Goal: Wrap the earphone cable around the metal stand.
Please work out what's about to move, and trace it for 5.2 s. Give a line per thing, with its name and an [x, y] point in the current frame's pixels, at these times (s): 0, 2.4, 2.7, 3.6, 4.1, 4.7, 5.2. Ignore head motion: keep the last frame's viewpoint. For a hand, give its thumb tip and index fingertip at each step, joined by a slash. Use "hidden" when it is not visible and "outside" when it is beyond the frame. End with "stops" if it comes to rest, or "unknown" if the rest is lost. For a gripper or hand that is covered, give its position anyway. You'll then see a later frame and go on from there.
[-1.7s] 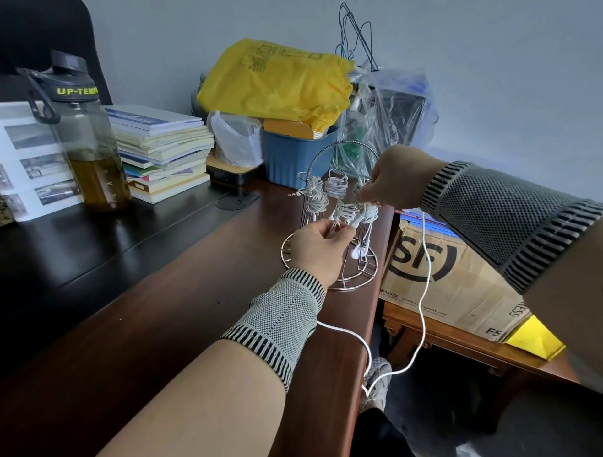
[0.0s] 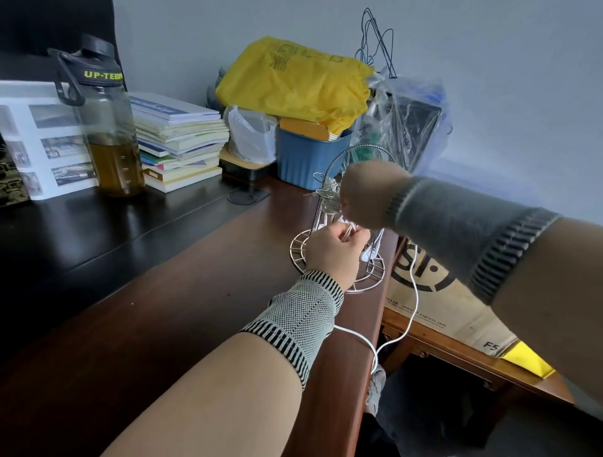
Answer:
white earphone cable: [352, 229] [388, 349] [378, 343] [364, 221] stops
left hand: [362, 230]/[350, 252] [360, 234]/[353, 253] [351, 239]/[355, 249] [369, 228]/[353, 254] [368, 227]/[358, 252] [372, 231]/[363, 252] [360, 230]/[350, 253]
right hand: [348, 203]/[352, 199] [343, 210]/[359, 215] [370, 254]/[375, 256] [390, 239]/[398, 253] [412, 225]/[418, 236] [413, 230]/[415, 242] [392, 257]/[406, 267]

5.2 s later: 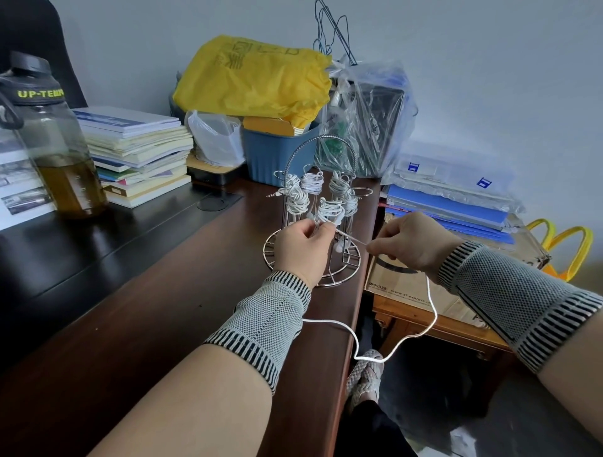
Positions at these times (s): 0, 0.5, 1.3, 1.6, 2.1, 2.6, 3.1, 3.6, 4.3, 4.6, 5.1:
white earphone cable: [331, 213] [331, 212] [328, 213] [329, 212] [330, 212] [318, 225] [333, 225] [318, 247] [327, 254] [325, 269] [322, 251]
left hand: [328, 223]/[319, 247] [337, 224]/[324, 248] [336, 219]/[320, 247] [337, 218]/[321, 247] [337, 218]/[319, 247] [327, 226]/[319, 246] [338, 233]/[314, 262] [313, 261]/[312, 280] [327, 266]/[312, 284] [346, 230]/[320, 261] [348, 196]/[329, 211]
right hand: [362, 245]/[376, 254] [365, 217]/[373, 228] [340, 179]/[347, 186] [346, 181]/[355, 184] [323, 187]/[328, 183] [318, 206]/[331, 216] [356, 235]/[353, 233] [340, 267]/[331, 260] [328, 259]/[331, 272] [334, 251]/[333, 266] [339, 240]/[335, 258]

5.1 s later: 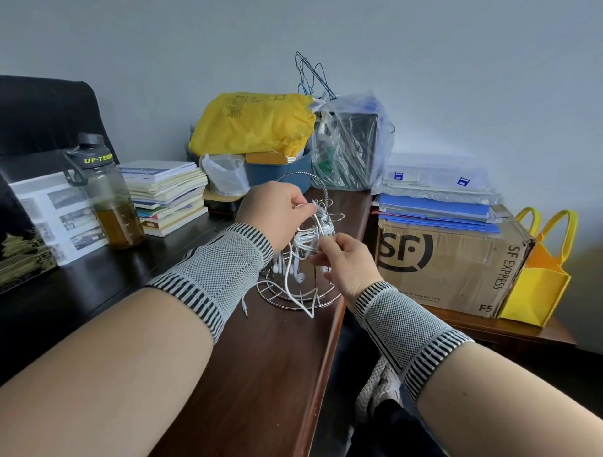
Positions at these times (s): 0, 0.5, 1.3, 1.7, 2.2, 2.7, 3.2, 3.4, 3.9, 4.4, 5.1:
white earphone cable: [304, 244] [302, 242] [306, 243] [305, 245] [306, 243] [304, 243] [311, 237] [315, 236] [318, 237] [318, 240] [310, 239]
left hand: [317, 201]/[305, 214] [293, 208]/[278, 219] [289, 244]/[279, 261] [294, 258]/[286, 272] [304, 263]/[302, 271] [291, 258]/[299, 260] [298, 231]/[303, 235] [296, 223]/[305, 241] [299, 223]/[302, 256] [293, 246]/[305, 267] [313, 253]/[304, 263]
right hand: [318, 236]/[316, 250] [315, 239]/[316, 251] [319, 240]/[320, 247] [320, 239]/[322, 250] [312, 250]/[317, 253] [301, 260]/[297, 252] [323, 235]/[321, 240] [329, 226]/[326, 241] [330, 227]/[325, 244] [330, 233]/[333, 243] [312, 260]/[302, 244]

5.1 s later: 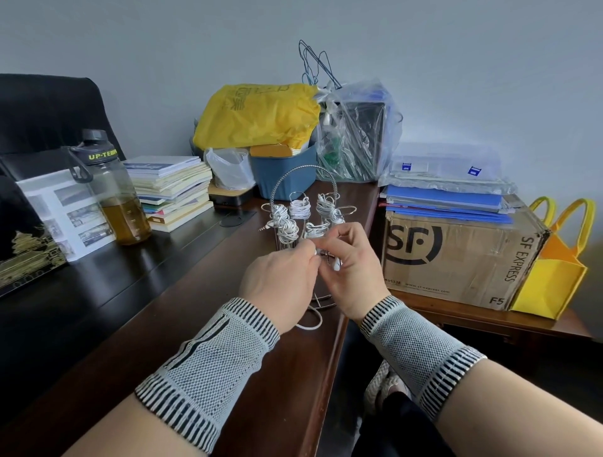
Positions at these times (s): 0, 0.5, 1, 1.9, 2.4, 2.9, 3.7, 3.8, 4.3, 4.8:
left hand: [319, 246]/[310, 257] [299, 236]/[303, 252] [306, 211]/[314, 239] [298, 237]/[313, 260] [311, 244]/[312, 269] [323, 239]/[319, 243] [298, 219]/[314, 245] [297, 222]/[315, 248] [298, 243]/[309, 277] [318, 255]/[314, 266]
right hand: [318, 254]/[308, 238] [324, 233]/[325, 240] [332, 223]/[328, 238] [330, 226]/[333, 232] [330, 235]/[328, 227] [320, 252]/[312, 244] [332, 214]/[329, 232] [330, 215]/[330, 230] [331, 229]/[336, 231] [330, 252]/[312, 238]

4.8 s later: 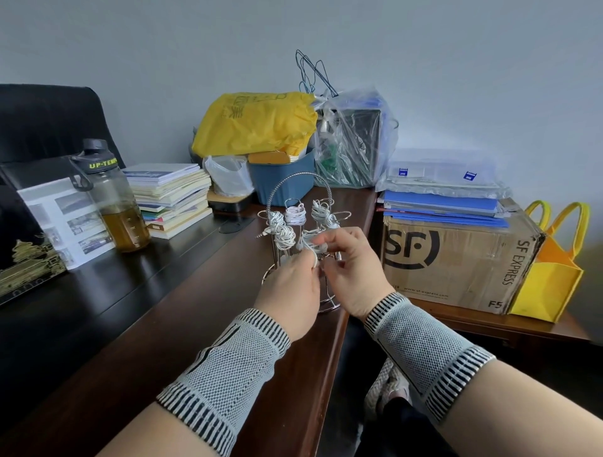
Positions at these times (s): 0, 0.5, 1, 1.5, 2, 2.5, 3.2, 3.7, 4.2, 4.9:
left hand: [316, 261]/[311, 272] [316, 247]/[310, 270] [299, 235]/[303, 246] [255, 248]/[260, 250] [293, 226]/[300, 232] [297, 228]/[290, 258] [314, 257]/[318, 262] [298, 253]/[307, 242] [301, 235]/[300, 222] [309, 239]/[305, 231]
right hand: [327, 258]/[310, 245] [315, 253]/[310, 248] [317, 244]/[317, 253] [315, 241]/[314, 255] [325, 231]/[323, 244] [330, 221]/[324, 239] [307, 245]/[308, 259] [312, 240]/[311, 251] [317, 240]/[319, 248] [331, 245]/[321, 228]

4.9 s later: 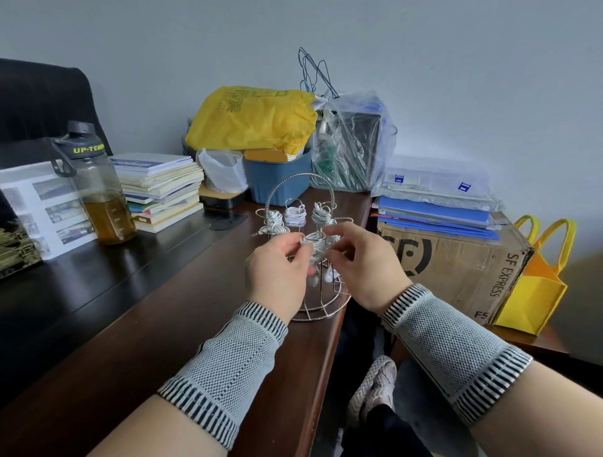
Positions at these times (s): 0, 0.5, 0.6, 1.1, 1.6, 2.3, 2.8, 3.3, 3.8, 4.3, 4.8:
white earphone cable: [317, 246] [301, 248] [300, 248] [300, 247] [303, 248] [305, 250] [306, 247] [304, 249] [306, 248] [300, 248] [304, 245]
left hand: [307, 242]/[303, 233] [285, 241]/[290, 229] [285, 243]/[291, 226] [290, 243]/[290, 225] [294, 243]/[293, 232] [296, 240]/[293, 236] [298, 240]/[295, 237] [298, 239]/[294, 237] [299, 239]/[293, 238] [299, 242]/[301, 243] [289, 233]/[298, 240]
right hand: [330, 249]/[320, 231] [317, 247]/[311, 237] [315, 246]/[310, 236] [314, 240]/[310, 238] [318, 244]/[313, 241] [359, 253]/[365, 262] [288, 208]/[305, 213] [298, 211]/[311, 223] [279, 214]/[293, 224] [301, 250]/[313, 253] [318, 245]/[313, 240]

